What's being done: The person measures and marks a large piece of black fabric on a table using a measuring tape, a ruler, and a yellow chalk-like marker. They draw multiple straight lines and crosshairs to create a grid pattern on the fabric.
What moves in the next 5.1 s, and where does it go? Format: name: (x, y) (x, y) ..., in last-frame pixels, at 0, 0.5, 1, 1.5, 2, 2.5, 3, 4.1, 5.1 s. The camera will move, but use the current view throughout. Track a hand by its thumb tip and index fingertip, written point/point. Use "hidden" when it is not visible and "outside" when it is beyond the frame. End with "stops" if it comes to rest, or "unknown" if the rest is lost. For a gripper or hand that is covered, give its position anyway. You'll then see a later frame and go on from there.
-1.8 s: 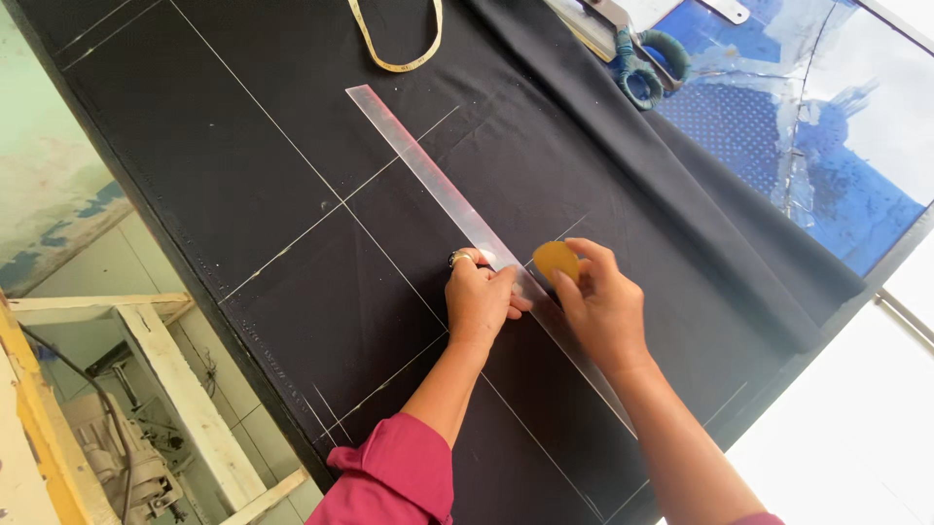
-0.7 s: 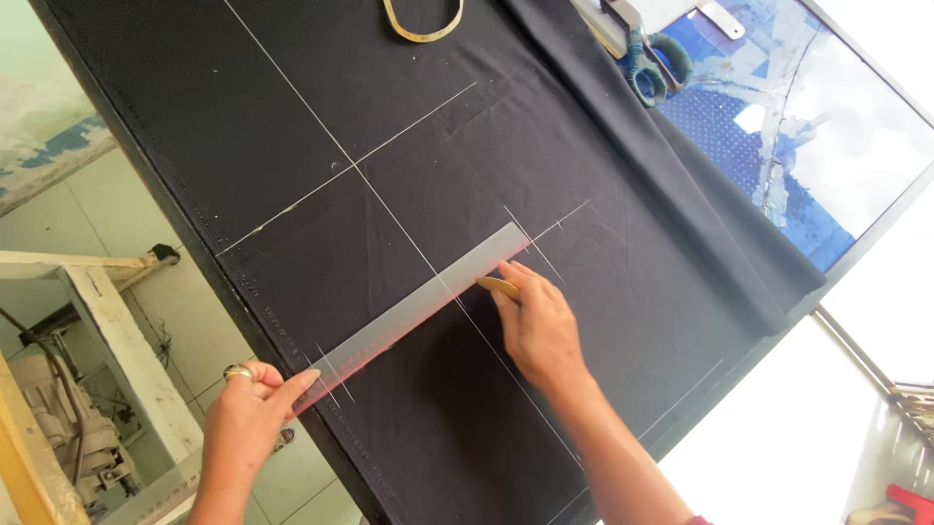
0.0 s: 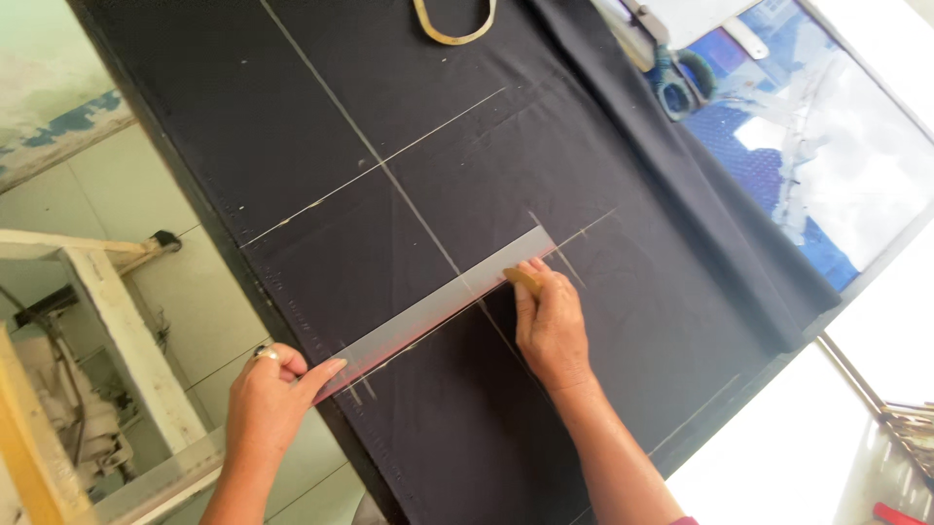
clear ruler with red markings: (324, 379) (364, 362) (422, 485) outside outside outside (593, 318) (593, 306) (580, 285)
yellow tailor's chalk: (521, 279) (544, 274) (617, 362) (675, 420) (698, 393) (728, 417) (692, 399) (650, 436) (565, 216)
left hand: (336, 363)/(301, 379) (346, 393)/(342, 355) (406, 517)/(397, 479) outside outside outside/(431, 519) (579, 305)/(565, 316) (602, 329)/(556, 254) (615, 326)/(560, 251)
right hand: (520, 287)/(516, 271) (543, 283)/(558, 273) (614, 366)/(616, 355) (683, 430)/(692, 425) (693, 399)/(704, 407) (728, 431)/(736, 433) (700, 413)/(696, 402) (650, 436)/(655, 428) (566, 229)/(576, 227)

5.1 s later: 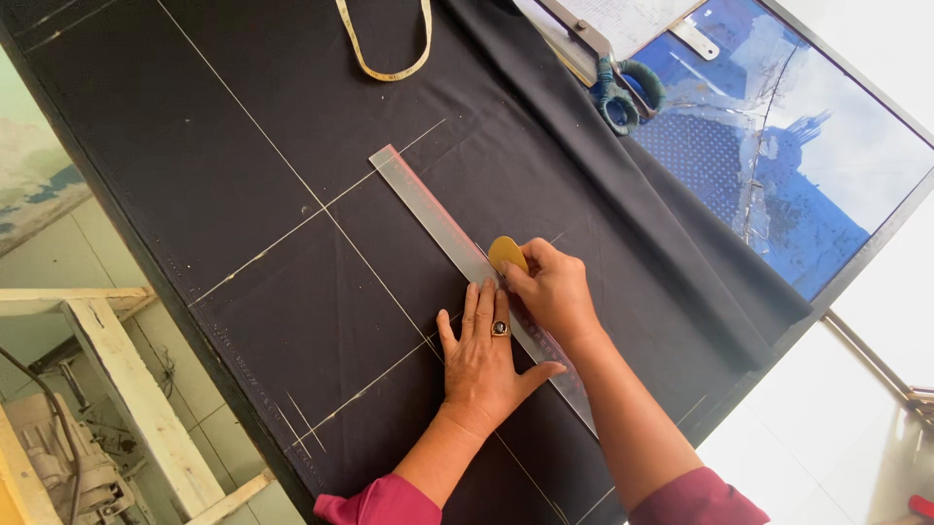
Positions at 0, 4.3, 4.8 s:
clear ruler with red markings: (525, 331) outside outside
yellow tailor's chalk: (506, 257) outside outside
left hand: (564, 374)/(503, 294) outside/(632, 472) outside
right hand: (508, 270)/(519, 267) outside outside

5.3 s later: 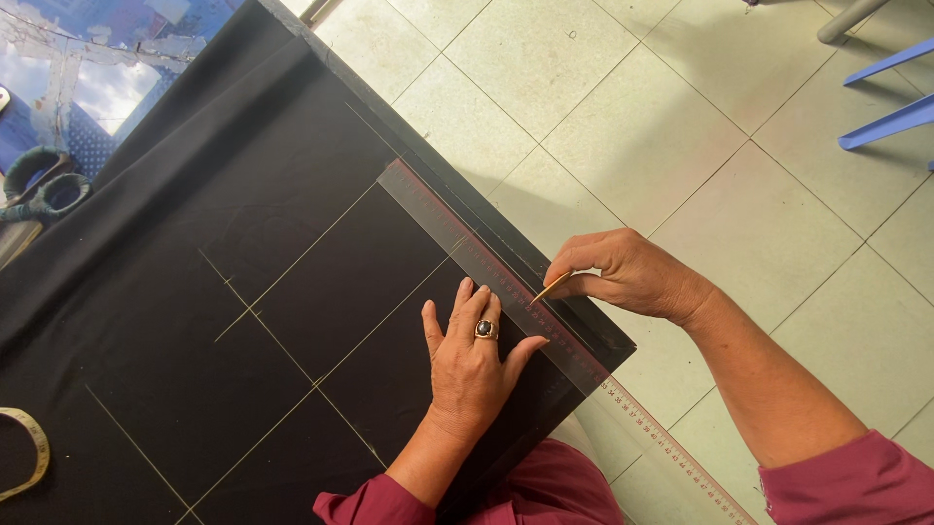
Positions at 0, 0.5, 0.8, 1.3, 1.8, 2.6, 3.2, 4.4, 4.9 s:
clear ruler with red markings: (594, 378) (594, 380) (595, 382) (594, 381) (592, 381) (593, 380) (593, 383) (581, 394) (582, 395)
yellow tailor's chalk: (552, 286) (548, 281) (545, 281) (543, 283) (544, 284) (543, 283) (545, 285) (538, 289) (529, 299)
left hand: (540, 338)/(496, 297) (539, 341)/(503, 301) (541, 345)/(505, 301) (542, 346)/(506, 301) (543, 343)/(507, 301) (542, 343)/(498, 288) (544, 344)/(499, 288) (527, 358)/(473, 288) (527, 358)/(473, 288)

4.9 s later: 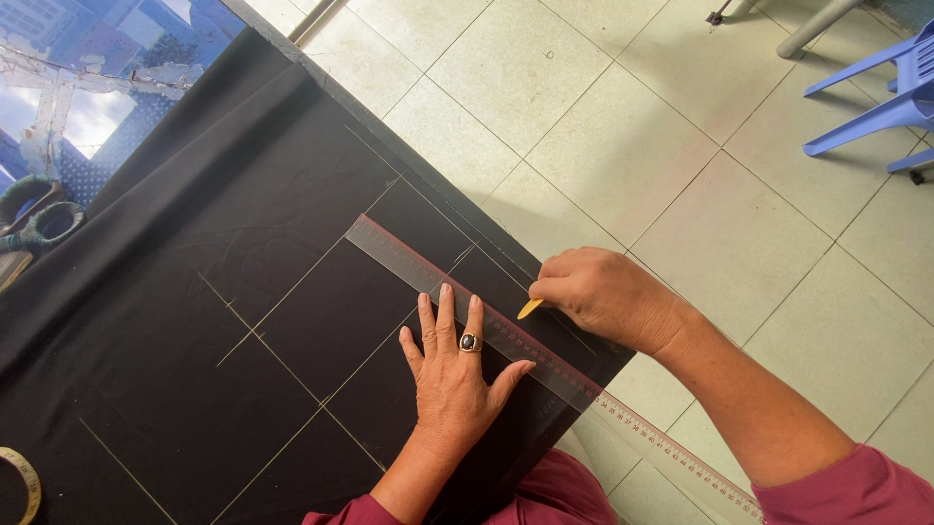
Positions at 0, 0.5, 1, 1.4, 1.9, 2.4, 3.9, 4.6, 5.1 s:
clear ruler with red markings: (587, 397) (565, 381) (394, 506) outside outside outside (371, 509) (374, 502) (376, 502)
yellow tailor's chalk: (531, 306) (676, 382) (525, 476) outside outside (404, 377) (522, 426) (528, 404) (516, 414)
left hand: (530, 364)/(475, 299) (448, 296)/(402, 255) (239, 502)/(168, 503) outside outside outside (386, 484)/(355, 513) (389, 482)/(358, 507) (388, 482)/(357, 505)
right hand: (547, 295)/(554, 300) (673, 377)/(682, 373) unknown

